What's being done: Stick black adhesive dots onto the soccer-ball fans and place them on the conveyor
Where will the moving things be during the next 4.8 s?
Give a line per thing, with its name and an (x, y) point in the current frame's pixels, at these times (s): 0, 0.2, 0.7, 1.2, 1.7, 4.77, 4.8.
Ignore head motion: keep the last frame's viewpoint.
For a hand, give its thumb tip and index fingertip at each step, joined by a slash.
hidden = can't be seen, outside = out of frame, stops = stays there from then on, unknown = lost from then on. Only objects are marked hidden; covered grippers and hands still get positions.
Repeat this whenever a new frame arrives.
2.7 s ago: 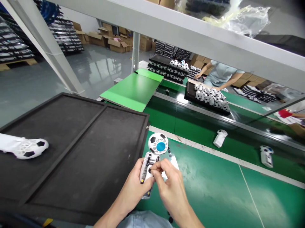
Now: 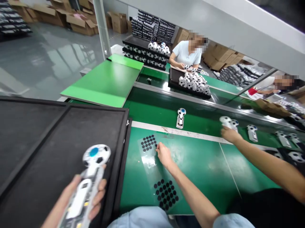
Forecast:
soccer-ball fan: (87, 184) (117, 186) (128, 172) (133, 168) (135, 165) (183, 111) (183, 111)
black adhesive dot: hidden (159, 150) (127, 184) (126, 182) (125, 181) hidden hidden
left hand: (92, 172)/(106, 169) (118, 183)/(128, 183) (129, 188)/(126, 162) (130, 187)/(127, 161) (129, 184)/(127, 160) (65, 206)/(73, 198) (68, 202)/(76, 195)
right hand: (155, 146)/(156, 148) (155, 146)/(158, 151) (131, 182)/(131, 189) (130, 181)/(127, 187) (132, 180)/(123, 185) (152, 155)/(155, 159) (154, 163)/(157, 167)

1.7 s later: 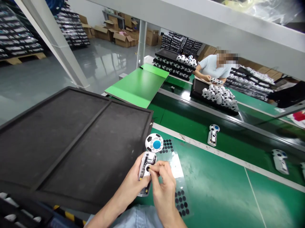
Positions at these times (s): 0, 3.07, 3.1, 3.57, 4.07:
soccer-ball fan: (149, 163) (202, 122) stops
soccer-ball fan: hidden (115, 159) (115, 159) (115, 159) (152, 168)
left hand: (151, 173)/(149, 153) (101, 174)/(105, 171) (103, 172)/(107, 170) (108, 152)/(114, 150) (151, 162)/(159, 159)
right hand: (154, 170)/(147, 172) (168, 157)/(170, 161) (169, 165)/(171, 170) (172, 185)/(171, 187) (172, 191)/(157, 176)

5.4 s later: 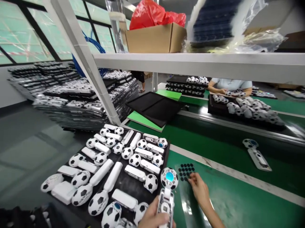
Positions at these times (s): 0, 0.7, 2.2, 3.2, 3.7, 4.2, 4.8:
soccer-ball fan: hidden (178, 194) (176, 192) (179, 184) (208, 152) outside outside
soccer-ball fan: (142, 177) (142, 177) (142, 177) (142, 177) (144, 173) (147, 171) (168, 185)
black adhesive dot: (189, 178) (177, 203) (174, 199) hidden hidden hidden hidden
right hand: (188, 176)/(190, 177) (182, 204)/(178, 206) (186, 209)/(172, 197) (176, 213)/(183, 191) (210, 159)/(208, 159) (187, 177)/(186, 174) (184, 177)/(185, 181)

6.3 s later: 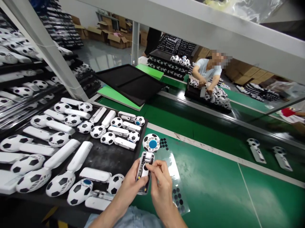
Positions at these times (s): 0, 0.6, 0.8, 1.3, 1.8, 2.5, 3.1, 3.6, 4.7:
soccer-ball fan: (147, 161) (145, 161) (150, 160) (179, 125) (196, 125) stops
soccer-ball fan: (118, 141) (118, 141) (118, 141) (118, 141) (121, 138) (147, 162) (155, 159) (154, 159) (151, 145)
black adhesive dot: hidden hidden hidden hidden (166, 148) (161, 155) (151, 166) (150, 166) hidden
left hand: (148, 174)/(147, 156) (143, 166)/(139, 161) (145, 168)/(140, 163) (128, 139)/(126, 149) (123, 139)/(121, 141) (150, 165)/(149, 156) (150, 172)/(149, 151) (150, 170)/(148, 151) (150, 151)/(148, 144)
right hand: (154, 172)/(144, 167) (151, 177)/(144, 164) (155, 181)/(150, 166) (177, 135)/(176, 133) (167, 150)/(166, 149) unknown

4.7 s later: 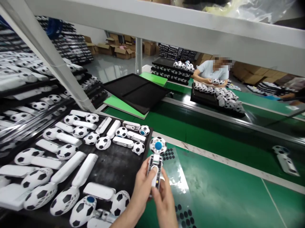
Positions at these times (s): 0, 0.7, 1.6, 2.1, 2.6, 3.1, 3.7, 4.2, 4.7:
soccer-ball fan: (155, 163) (286, 163) stops
soccer-ball fan: (129, 144) (132, 142) (153, 171) (152, 173) (150, 174) (144, 167) (190, 124) (205, 136) (205, 136)
soccer-ball fan: (131, 134) (131, 134) (131, 134) (131, 134) (131, 134) (131, 134) (131, 132) (134, 152) (147, 168)
black adhesive dot: hidden (166, 158) (154, 178) (151, 178) (150, 177) hidden hidden hidden hidden
black adhesive dot: hidden hidden hidden hidden hidden hidden hidden (164, 157) (162, 168)
left hand: (156, 165)/(154, 156) (129, 141)/(128, 140) (153, 181)/(148, 166) (152, 183)/(149, 165) (150, 176)/(149, 165) (148, 170)/(148, 165) (135, 131)/(134, 136) (135, 149)/(136, 153) (151, 171)/(144, 161)
right hand: (155, 185)/(161, 167) (170, 156)/(168, 158) (158, 176)/(157, 180) (156, 178)/(153, 184) (159, 183)/(148, 176) (147, 192)/(157, 169) (186, 131)/(185, 133) (166, 158)/(163, 156) (164, 162)/(165, 164)

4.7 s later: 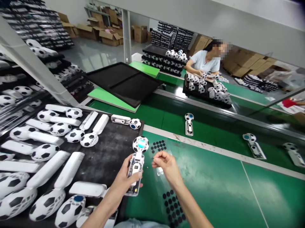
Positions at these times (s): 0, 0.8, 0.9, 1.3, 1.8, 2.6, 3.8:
soccer-ball fan: (137, 165) (141, 164) (141, 164) (141, 163) (139, 162) (175, 119) (186, 122)
soccer-ball fan: (126, 121) (126, 121) (126, 121) (126, 121) (126, 121) (128, 121) (140, 157)
black adhesive dot: (153, 162) (140, 171) (140, 171) (139, 170) hidden hidden hidden
left hand: (141, 168)/(135, 157) (144, 174)/(139, 153) (144, 174)/(139, 153) (141, 170)/(138, 152) (139, 163)/(137, 150) (124, 121)/(127, 117) (142, 168)/(141, 156)
right hand: (155, 157)/(157, 158) (144, 171)/(142, 176) (145, 171)/(142, 176) (148, 172)/(137, 171) (146, 180)/(142, 163) (177, 125)/(178, 125) (145, 162)/(143, 165)

